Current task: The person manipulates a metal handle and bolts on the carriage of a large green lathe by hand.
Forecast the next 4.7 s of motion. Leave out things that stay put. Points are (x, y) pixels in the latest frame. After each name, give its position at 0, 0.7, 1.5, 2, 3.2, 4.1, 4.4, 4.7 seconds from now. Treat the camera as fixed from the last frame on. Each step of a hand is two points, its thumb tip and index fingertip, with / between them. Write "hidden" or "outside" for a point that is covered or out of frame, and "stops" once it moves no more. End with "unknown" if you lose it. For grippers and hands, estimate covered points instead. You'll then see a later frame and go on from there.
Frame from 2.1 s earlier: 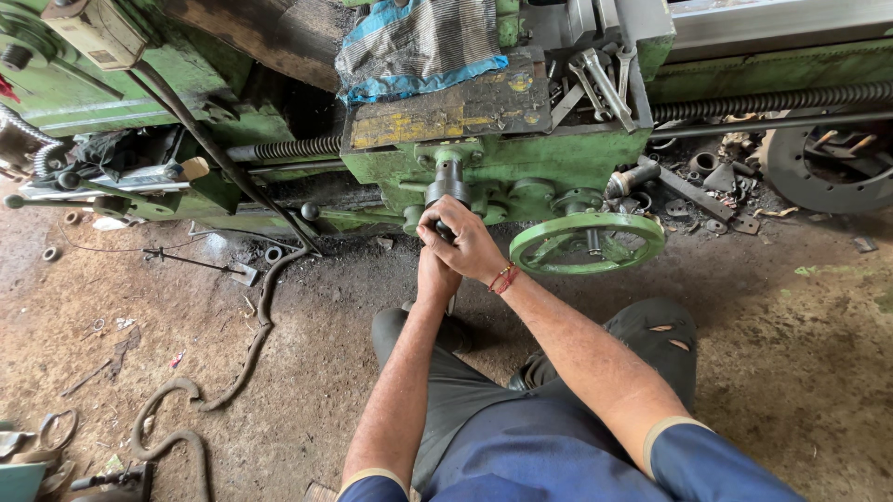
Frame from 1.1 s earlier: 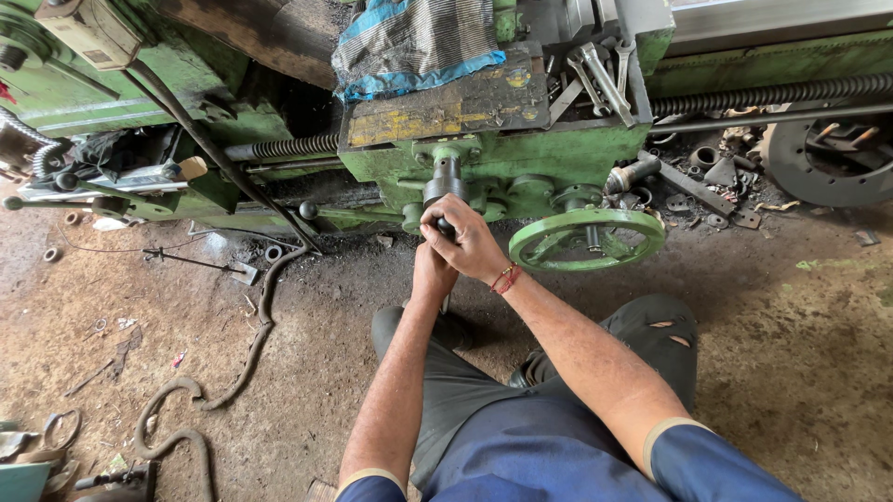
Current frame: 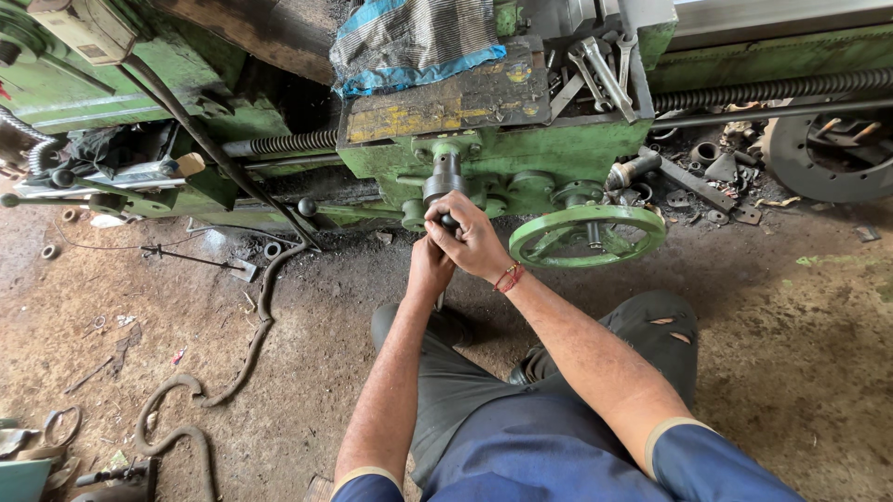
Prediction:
left hand: (459, 238)/(455, 236) (457, 240)/(454, 234) (455, 242)/(450, 235) (453, 248)/(445, 234) (448, 248)/(436, 227) (445, 246)/(436, 235) stops
right hand: (428, 228)/(432, 221) (435, 227)/(439, 219) (442, 212)/(461, 215) (446, 223)/(459, 228) (445, 221)/(459, 225) (447, 221)/(459, 223) (449, 220)/(461, 225) (450, 219)/(466, 228)

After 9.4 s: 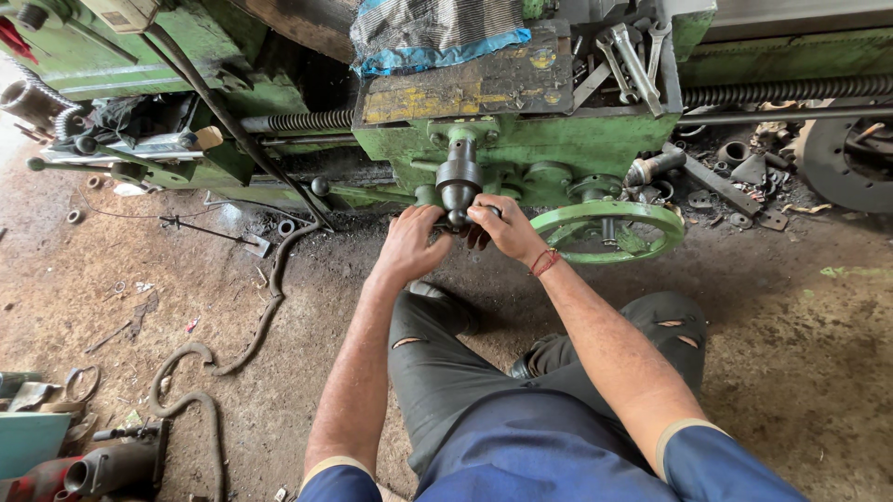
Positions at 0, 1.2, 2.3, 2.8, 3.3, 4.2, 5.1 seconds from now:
steel ball crank handle: (456, 216) (455, 218) (443, 222) stops
left hand: (446, 236)/(439, 210) (453, 225)/(431, 219) (400, 227)/(414, 209) (393, 215)/(411, 215) (424, 223)/(425, 212) (462, 209)/(437, 200) (466, 209)/(436, 201)

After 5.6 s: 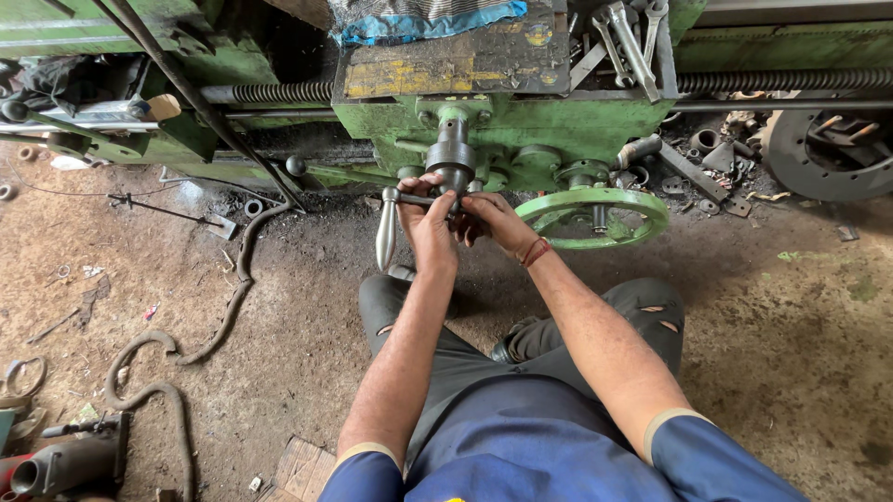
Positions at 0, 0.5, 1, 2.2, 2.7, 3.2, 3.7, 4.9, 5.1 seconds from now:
left hand: (452, 193)/(418, 181) (452, 202)/(425, 190) (456, 199)/(428, 191) stops

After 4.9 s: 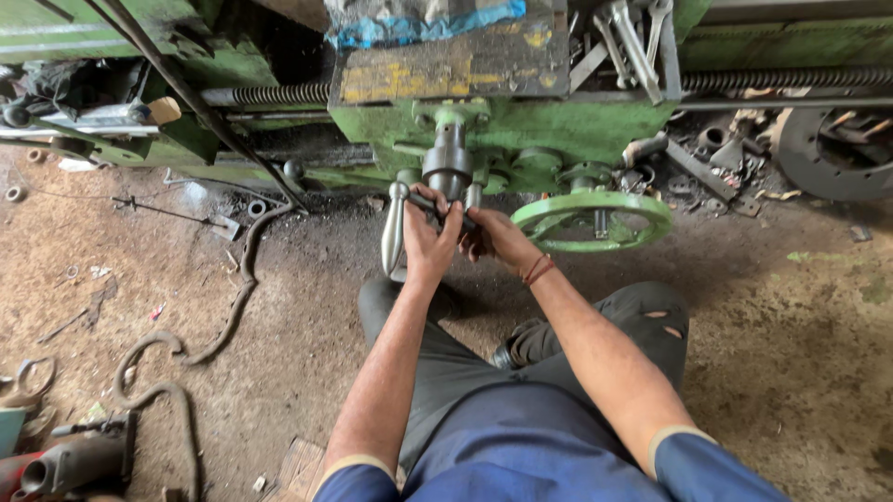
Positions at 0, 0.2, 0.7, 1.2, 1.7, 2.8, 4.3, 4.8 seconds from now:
left hand: (457, 205)/(436, 198) (460, 206)/(437, 198) (463, 208)/(441, 197) (466, 206)/(446, 197) (464, 207)/(442, 194) (470, 217)/(457, 192) (455, 217)/(450, 198) (455, 215)/(458, 205)
right hand: (475, 208)/(461, 227) (473, 207)/(457, 221) (468, 205)/(457, 217) (467, 205)/(456, 216) (468, 206)/(457, 209) (400, 203)/(434, 199) (412, 196)/(441, 200) (415, 196)/(443, 200)

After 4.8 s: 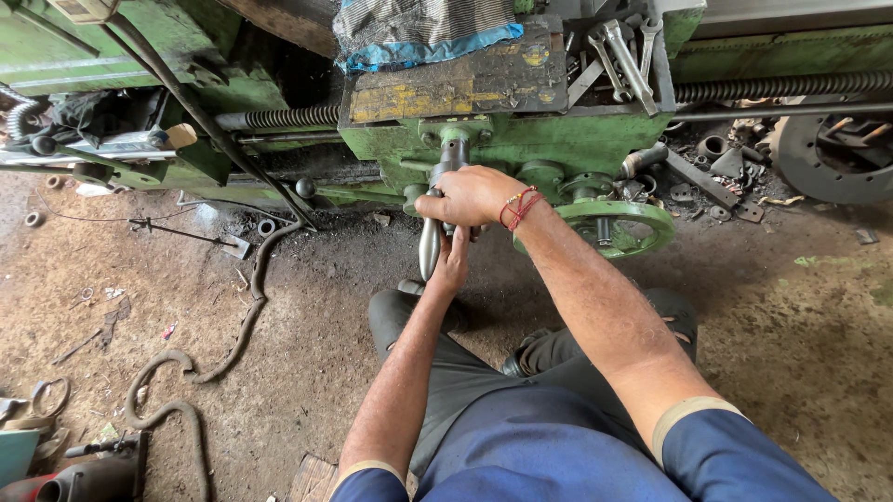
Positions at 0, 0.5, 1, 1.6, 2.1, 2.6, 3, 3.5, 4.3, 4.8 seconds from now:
steel ball crank handle: (437, 226) (441, 227) (444, 227) (449, 229) (452, 228) (453, 228) (456, 228) stops
left hand: (463, 225)/(465, 215) (466, 223)/(469, 219) (467, 224)/(437, 197) (471, 224)/(446, 196) stops
right hand: (424, 206)/(451, 210) (427, 204)/(451, 216) (430, 203)/(440, 224) (436, 201)/(443, 223) (439, 202)/(444, 227) (441, 201)/(444, 222) (443, 199)/(458, 221) (445, 199)/(453, 219) (451, 201)/(451, 218) (454, 200)/(452, 217)

